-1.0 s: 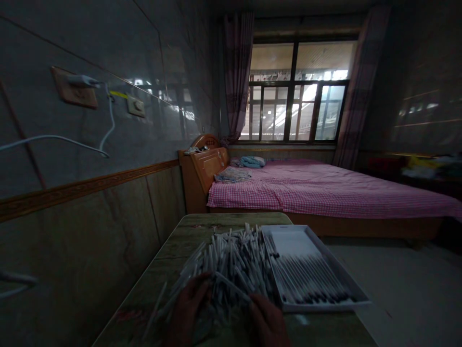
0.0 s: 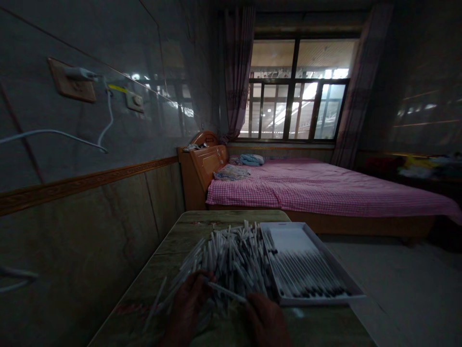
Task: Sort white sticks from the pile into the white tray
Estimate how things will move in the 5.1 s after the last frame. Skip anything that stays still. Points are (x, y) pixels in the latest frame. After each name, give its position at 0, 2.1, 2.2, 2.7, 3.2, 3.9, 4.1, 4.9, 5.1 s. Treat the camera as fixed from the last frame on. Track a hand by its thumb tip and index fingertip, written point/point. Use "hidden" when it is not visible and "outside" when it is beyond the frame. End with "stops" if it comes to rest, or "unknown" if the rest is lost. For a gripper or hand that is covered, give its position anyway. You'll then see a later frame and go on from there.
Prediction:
white pen-like stick: (227, 292) (267, 249) (272, 243) stops
white pen-like stick: hidden hidden hidden hidden hidden hidden (197, 279) (204, 285) (204, 284)
right hand: (246, 303)/(242, 309) (266, 266)/(266, 274) (275, 252)/(276, 257) (276, 243)/(281, 238) (230, 318)/(222, 310) (236, 315)/(230, 314) (240, 304)/(236, 306) (235, 310)/(229, 314) (234, 309)/(229, 310)

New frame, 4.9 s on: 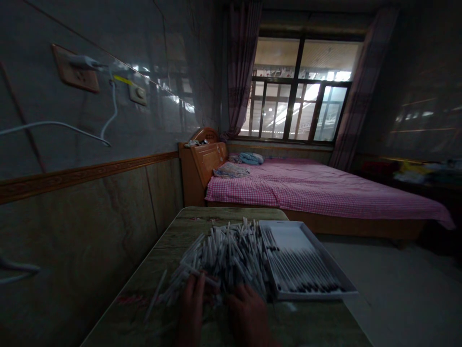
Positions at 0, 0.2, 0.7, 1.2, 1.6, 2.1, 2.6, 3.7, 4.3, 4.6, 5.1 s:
left hand: (207, 272)/(208, 278) (206, 270)/(207, 276) (208, 270)/(206, 273) (205, 276)/(205, 273) (207, 277)/(207, 272) (204, 277)/(205, 271) (211, 276)/(211, 272) (214, 278)/(214, 275) (215, 278)/(213, 276) (213, 279)/(213, 275) (219, 279)/(215, 276)
right hand: (233, 303)/(228, 307) (232, 303)/(228, 303) (228, 294)/(228, 298) (252, 287)/(246, 288) (251, 288)/(243, 288) (241, 292)/(233, 285) (233, 292)/(230, 295) (239, 300)/(232, 303) (239, 297)/(231, 300) (239, 300)/(230, 299) (242, 283)/(239, 283)

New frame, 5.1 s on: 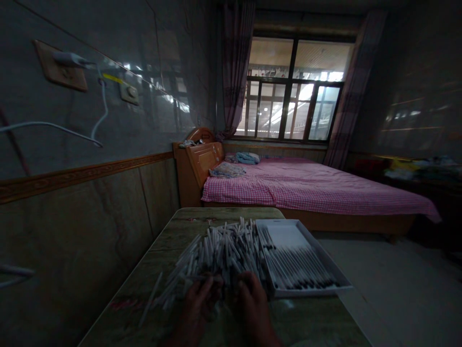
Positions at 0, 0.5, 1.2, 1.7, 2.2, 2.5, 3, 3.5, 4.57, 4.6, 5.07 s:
white pen-like stick: (206, 278) (208, 281) (209, 283) (208, 283) (211, 285) (211, 285) (212, 287) (213, 287) (214, 288) (214, 288) (218, 281)
left hand: (215, 279)/(212, 276) (223, 282)/(217, 279) (221, 282)/(215, 280) (222, 282)/(217, 283) (224, 285)/(219, 288) (225, 286)/(219, 288) (226, 287)/(220, 288) (225, 287)/(220, 288) (229, 289)/(222, 291) (229, 289)/(222, 291) (212, 287)/(210, 284)
right hand: (239, 283)/(236, 283) (231, 286)/(230, 282) (233, 287)/(231, 285) (234, 288)/(231, 289) (238, 287)/(231, 297) (234, 292)/(231, 298) (238, 290)/(232, 296) (235, 291)/(230, 303) (236, 294)/(232, 299) (235, 294)/(231, 299) (236, 293)/(227, 303)

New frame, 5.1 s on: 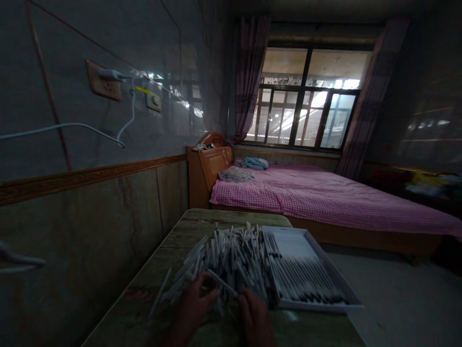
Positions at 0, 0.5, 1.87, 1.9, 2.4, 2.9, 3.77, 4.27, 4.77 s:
white pen-like stick: (223, 283) (215, 288) (207, 296) (207, 296) (207, 297) (208, 296) (219, 283) (220, 289) (219, 288)
left hand: (218, 289)/(216, 285) (182, 322)/(190, 312) (176, 317)/(185, 299) (176, 317)/(185, 299) (173, 329)/(185, 309) (196, 304)/(198, 301) unknown
right hand: (241, 297)/(231, 307) (235, 300)/(224, 308) (224, 314)/(219, 314) (222, 315)/(218, 314) (222, 313)/(217, 315) (224, 306)/(221, 309) (240, 297)/(233, 291) stops

